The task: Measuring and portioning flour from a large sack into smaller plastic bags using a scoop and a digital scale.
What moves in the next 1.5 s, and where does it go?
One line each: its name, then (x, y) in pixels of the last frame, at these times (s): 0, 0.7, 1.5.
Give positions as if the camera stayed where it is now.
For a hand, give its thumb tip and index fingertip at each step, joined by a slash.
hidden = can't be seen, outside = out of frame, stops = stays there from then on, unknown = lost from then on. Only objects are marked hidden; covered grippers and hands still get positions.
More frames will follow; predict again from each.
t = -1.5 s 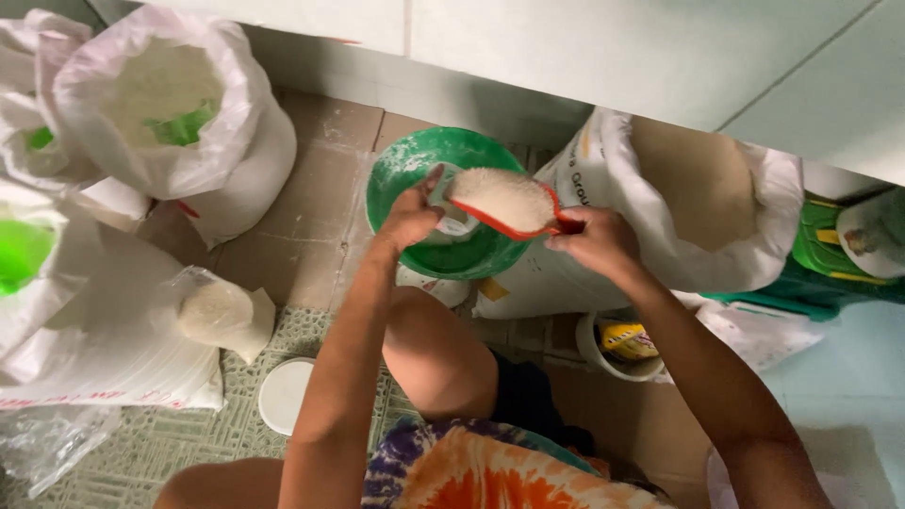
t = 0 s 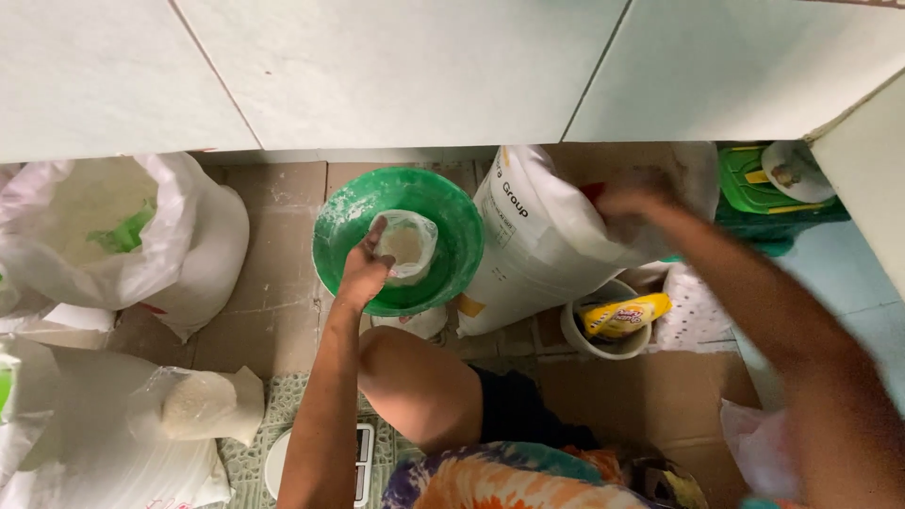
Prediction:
red plastic scoop: (593, 194) (585, 176) (624, 167)
small open clear plastic bag of flour: (404, 245) (419, 253) (419, 256)
left hand: (389, 263)/(385, 220) (403, 275)/(395, 226) (401, 275)/(398, 233)
right hand: (608, 206)/(623, 205) (584, 194)/(594, 195) (644, 186)/(655, 180)

